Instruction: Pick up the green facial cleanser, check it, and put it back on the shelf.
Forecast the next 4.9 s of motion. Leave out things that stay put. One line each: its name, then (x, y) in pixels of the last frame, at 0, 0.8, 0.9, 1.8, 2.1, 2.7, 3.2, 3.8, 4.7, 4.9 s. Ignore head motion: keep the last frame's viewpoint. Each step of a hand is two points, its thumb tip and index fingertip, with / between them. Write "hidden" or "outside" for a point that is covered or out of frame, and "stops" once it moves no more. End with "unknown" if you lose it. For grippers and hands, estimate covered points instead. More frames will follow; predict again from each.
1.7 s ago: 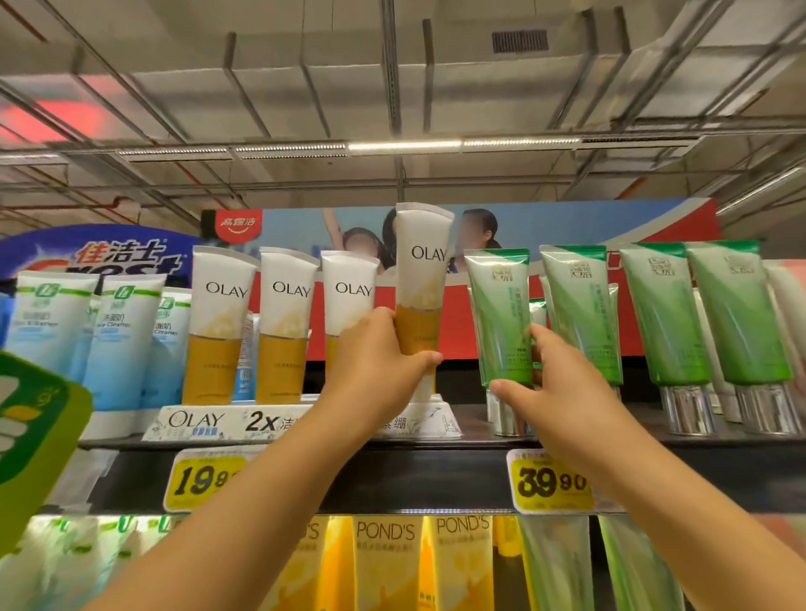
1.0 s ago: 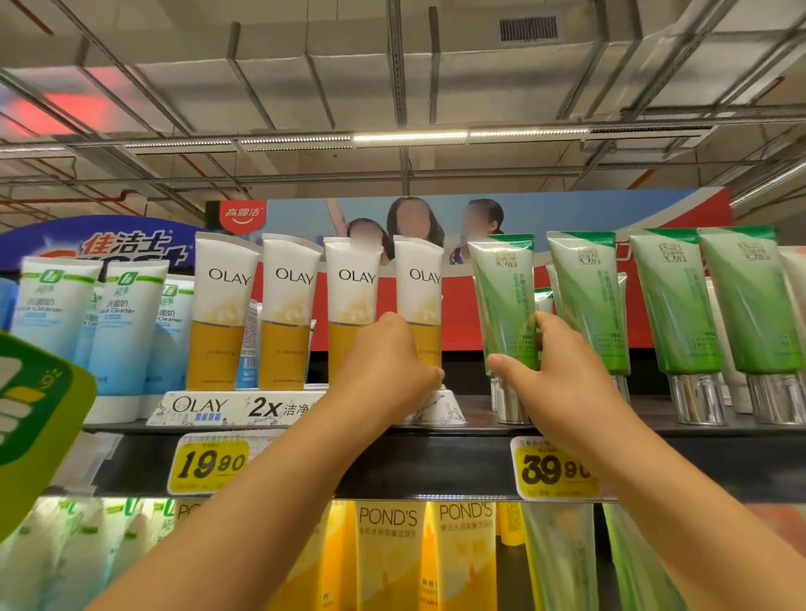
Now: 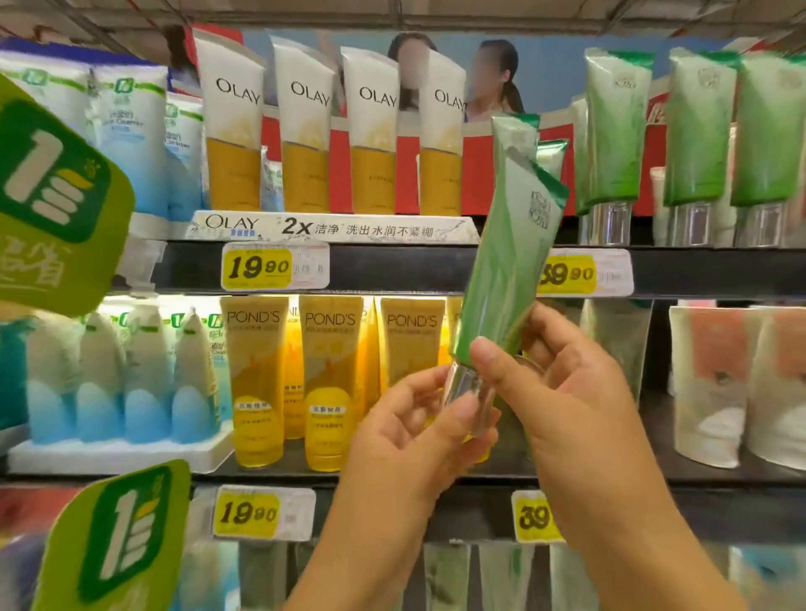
green cleanser tube with silver cap: (506, 277) outside outside outside outside hidden hidden hidden hidden hidden
left hand: (480, 409)/(472, 367) outside outside outside unknown
right hand: (468, 346)/(472, 300) outside outside outside outside unknown

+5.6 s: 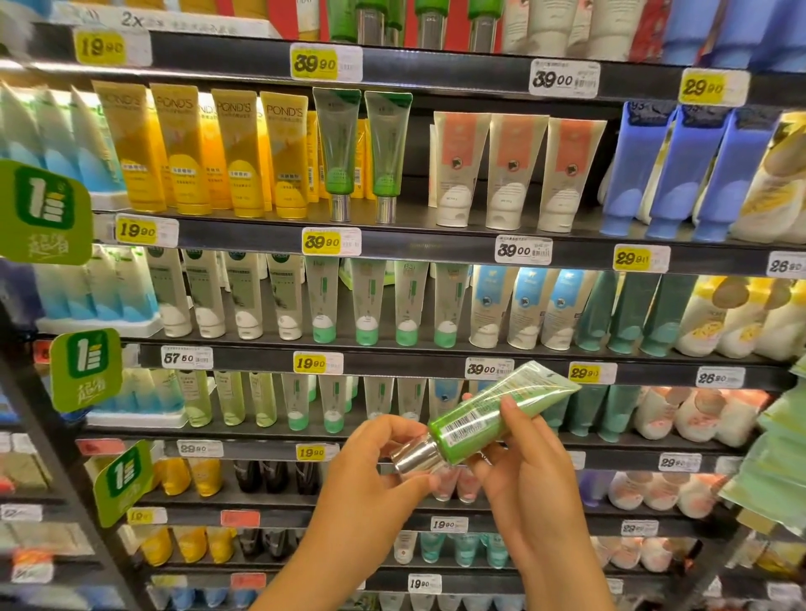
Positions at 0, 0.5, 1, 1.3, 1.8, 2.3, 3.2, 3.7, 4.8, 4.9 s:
green cleanser tube with silver cap: (491, 413) (475, 401) (458, 411) (454, 408) (386, 358) (318, 193) outside outside outside outside
green cleanser tube with silver cap: (432, 25) (432, 25) (432, 25) (432, 25) (432, 25) (432, 25) (432, 25) outside outside outside
left hand: (439, 476)/(433, 436) (439, 489)/(434, 442) (439, 505)/(464, 478) (448, 504)/(464, 476) (374, 454)/(384, 420) (333, 278)/(321, 244) outside (327, 17)/outside outside (311, 30)/(309, 10)
right hand: (500, 404)/(478, 388) (508, 391)/(474, 377) (475, 396)/(450, 386) (474, 392)/(454, 389) (389, 366)/(384, 347) (316, 209)/(323, 189) outside outside outside outside/(331, 1)

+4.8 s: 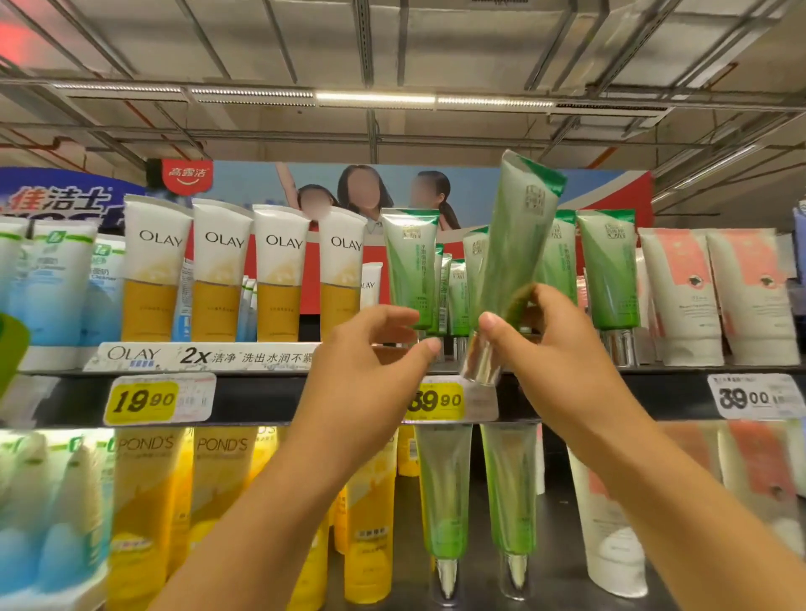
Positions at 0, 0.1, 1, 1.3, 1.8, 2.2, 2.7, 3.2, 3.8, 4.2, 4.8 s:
green cleanser tube with silver cap: (513, 262) (525, 325) outside outside outside outside outside outside outside outside outside
left hand: (440, 334)/(429, 305) (467, 402)/(456, 371) outside unknown
right hand: (476, 307)/(485, 308) (475, 354)/(483, 357) outside outside outside outside outside outside outside outside outside

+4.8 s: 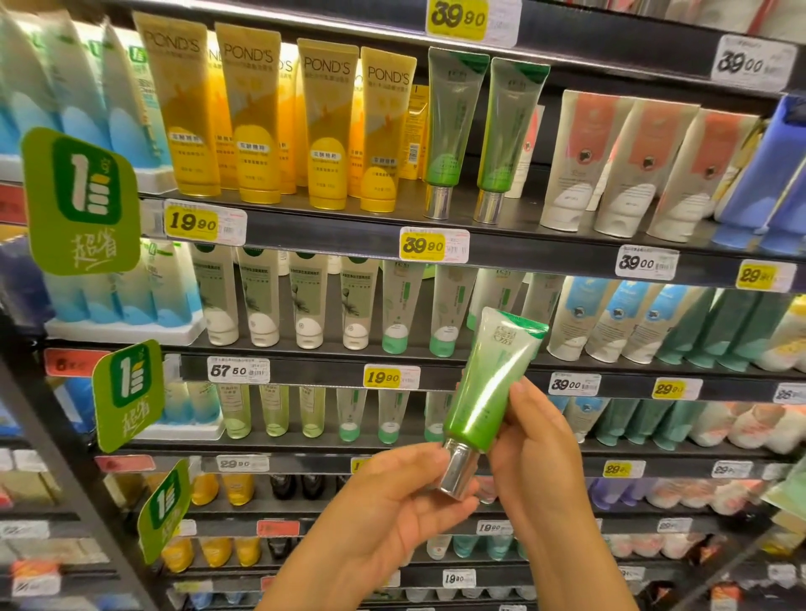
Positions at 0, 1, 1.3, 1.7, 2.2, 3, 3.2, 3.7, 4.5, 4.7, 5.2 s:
green cleanser tube with silver cap: (489, 393) (480, 409) (486, 415) (479, 415) (462, 394) (431, 361) (457, 301) (596, 85) outside outside outside
left hand: (456, 470)/(472, 466) (443, 476)/(437, 432) (449, 488)/(445, 429) (442, 489)/(439, 434) (427, 486)/(441, 451) (406, 456)/(425, 428) (434, 404)/(450, 363) (595, 182)/(589, 145) outside outside outside
right hand: (504, 383)/(477, 368) (488, 398)/(471, 387) (508, 398)/(480, 378) (505, 400)/(475, 375) (487, 379)/(463, 356) (464, 336)/(437, 338) (479, 299)/(462, 295) (606, 82)/(591, 64) outside outside outside

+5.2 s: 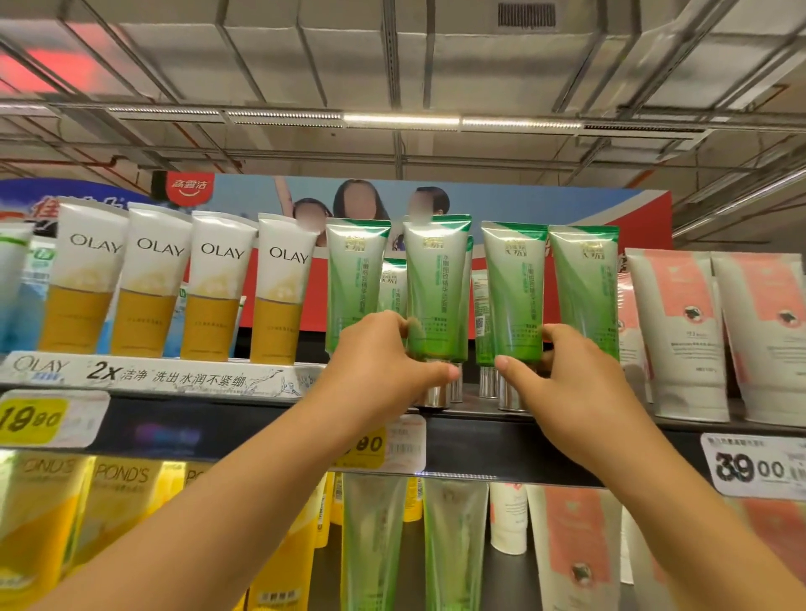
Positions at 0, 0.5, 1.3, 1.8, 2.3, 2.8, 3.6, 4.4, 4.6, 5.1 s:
green cleanser tube with silver cap: (516, 309) (515, 307) (511, 334) outside outside hidden hidden hidden hidden hidden
left hand: (469, 367)/(439, 345) (461, 367)/(418, 343) (438, 439)/(436, 416) outside unknown
right hand: (492, 348)/(520, 335) (492, 346)/(519, 342) (457, 425)/(467, 386) outside outside unknown

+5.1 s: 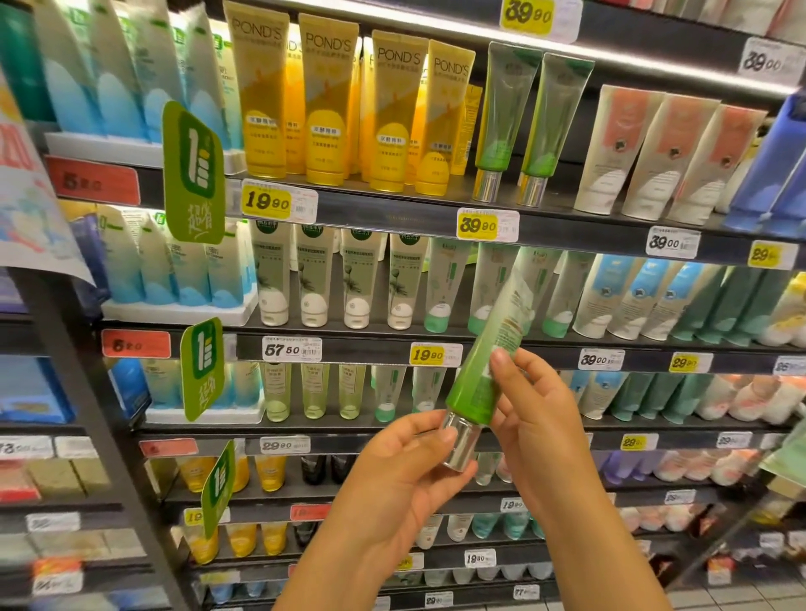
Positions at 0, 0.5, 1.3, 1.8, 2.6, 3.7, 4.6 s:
green cleanser tube with silver cap: (492, 357) (494, 366) (485, 385) (491, 383) (473, 373) (636, 200) outside
left hand: (459, 442)/(462, 420) (456, 429)/(488, 441) (455, 446)/(440, 403) (460, 446)/(451, 397) (469, 438)/(480, 420) (635, 282)/(628, 243) outside
right hand: (492, 355)/(482, 341) (504, 358)/(469, 352) (492, 373)/(471, 360) (501, 374)/(474, 356) (485, 360)/(465, 351) (614, 214)/(615, 193) outside

